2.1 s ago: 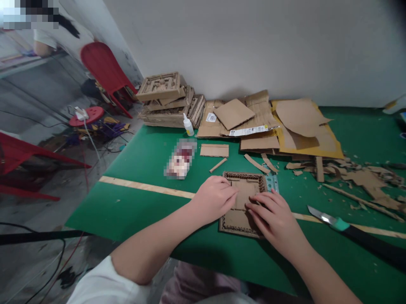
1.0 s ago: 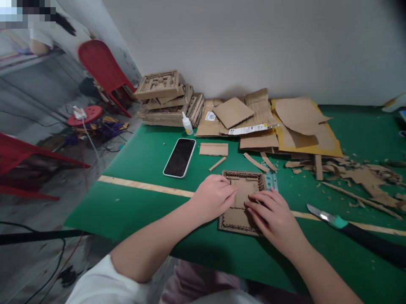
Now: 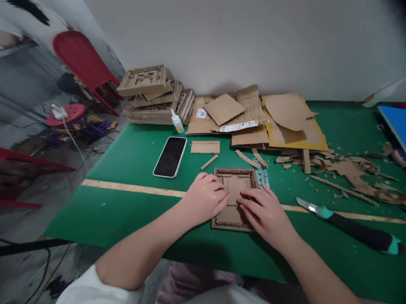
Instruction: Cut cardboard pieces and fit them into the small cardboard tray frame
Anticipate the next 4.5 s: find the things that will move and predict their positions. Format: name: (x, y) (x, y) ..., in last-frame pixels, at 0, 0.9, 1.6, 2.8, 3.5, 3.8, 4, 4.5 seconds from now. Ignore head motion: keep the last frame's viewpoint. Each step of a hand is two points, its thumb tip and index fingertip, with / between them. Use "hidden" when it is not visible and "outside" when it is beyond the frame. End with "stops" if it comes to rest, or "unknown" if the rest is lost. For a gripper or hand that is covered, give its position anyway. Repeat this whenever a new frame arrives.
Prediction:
small square cardboard panel: (235, 191) (235, 191) (235, 191) (235, 191) (238, 191) (237, 193) (238, 193) (274, 217)
left hand: (230, 196)/(227, 196) (225, 193)/(224, 196) (216, 194)/(222, 197) (228, 202)/(233, 199) (233, 205)/(233, 198) (235, 207)/(232, 196) (236, 207)/(237, 194) (258, 226)/(271, 220)
right hand: (246, 207)/(238, 203) (246, 207)/(238, 204) (244, 208)/(238, 204) (245, 208)/(238, 203) (255, 205)/(248, 199) (293, 200)/(287, 191) (305, 201)/(298, 192) (290, 227)/(288, 191)

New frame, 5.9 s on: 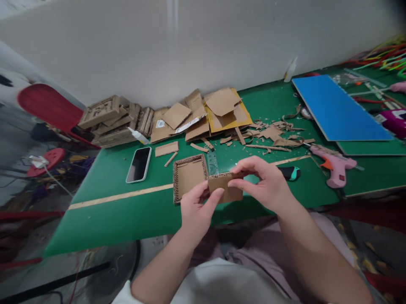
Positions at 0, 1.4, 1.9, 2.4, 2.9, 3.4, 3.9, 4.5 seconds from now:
small square cardboard panel: (226, 187) (221, 184) (222, 183) (221, 181) (222, 181) (222, 180) (216, 180) (220, 181)
left hand: (221, 189)/(221, 181) (220, 188)/(219, 181) (221, 186)/(218, 179) (220, 185)/(219, 179) (222, 185)/(220, 180) (221, 185)/(221, 178) (212, 173)/(209, 162) (219, 184)/(216, 174)
right hand: (230, 184)/(233, 175) (238, 173)/(240, 176) (237, 173)/(238, 174) (237, 171)/(236, 174) (237, 171)/(234, 172) (237, 174)/(236, 172) (227, 170)/(222, 164) (236, 170)/(231, 159)

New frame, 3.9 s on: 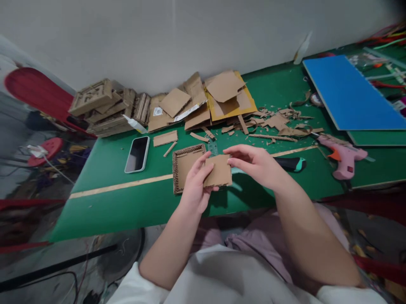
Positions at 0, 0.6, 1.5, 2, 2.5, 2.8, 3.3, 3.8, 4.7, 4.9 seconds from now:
small square cardboard panel: (218, 171) (222, 172) (226, 173) (223, 175) (225, 176) (226, 179) (238, 184) (245, 184) stops
small cardboard tray frame: (190, 168) (190, 168) (190, 168) (190, 168) (190, 168) (190, 168) (190, 168) (190, 168) (181, 167) (180, 167)
clear plastic stencil ruler: (213, 149) (213, 149) (213, 149) (213, 149) (213, 149) (213, 149) (213, 149) (213, 149) (205, 165) (205, 170)
black and green utility knife: (282, 164) (282, 164) (282, 164) (282, 164) (282, 164) (282, 164) (282, 164) (268, 159) (264, 156) (264, 156)
left hand: (214, 164)/(210, 152) (221, 176)/(217, 165) (224, 183)/(225, 170) (221, 179)/(220, 169) (222, 180)/(220, 169) (224, 178)/(224, 170) (237, 180)/(234, 166) (244, 181)/(240, 172) (211, 191)/(216, 179) (217, 199)/(219, 186)
right hand: (229, 160)/(224, 154) (240, 161)/(234, 149) (249, 163)/(236, 160) (245, 164)/(239, 160) (245, 162)/(239, 160) (248, 157)/(241, 148) (255, 151)/(251, 155) (262, 163)/(260, 157) (254, 160)/(254, 152) (254, 159)/(254, 152)

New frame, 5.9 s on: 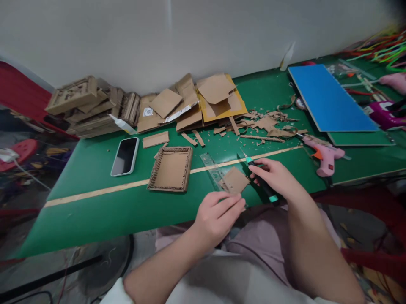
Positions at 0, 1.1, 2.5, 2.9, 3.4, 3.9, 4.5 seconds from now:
clear plastic stencil ruler: (217, 178) (234, 171) (226, 171) (227, 169) (228, 167) (226, 164) (225, 163)
black and green utility knife: (260, 178) (257, 177) (270, 168) (268, 186) (272, 188) (256, 181) (251, 183)
left hand: (239, 210)/(246, 202) (246, 205)/(240, 180) (248, 207)/(240, 182) (246, 203)/(239, 181) (246, 202)/(239, 181) (247, 201)/(239, 180) (249, 203)/(238, 176)
right hand: (249, 167)/(249, 167) (247, 171)/(245, 169) (268, 160)/(273, 144) (264, 188)/(259, 171) (267, 191)/(261, 174) (257, 188)/(248, 168) (255, 189)/(243, 170)

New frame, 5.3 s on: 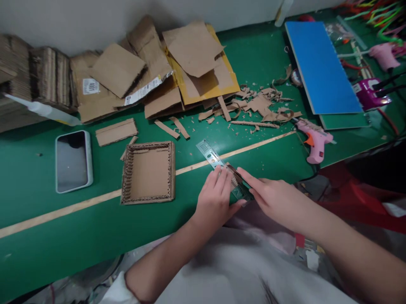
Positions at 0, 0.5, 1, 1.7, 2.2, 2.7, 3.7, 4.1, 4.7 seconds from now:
black and green utility knife: (252, 189) (263, 204) (274, 198) (251, 188) (253, 193) (264, 206) (248, 191) (251, 193) (253, 197)
right hand: (255, 191)/(239, 169) (266, 207)/(250, 183) (270, 198)/(257, 175) (252, 188)/(239, 168) (258, 196)/(243, 174) (267, 211)/(252, 187) (251, 192)/(238, 170) (256, 196)/(241, 173) (258, 200)/(244, 177)

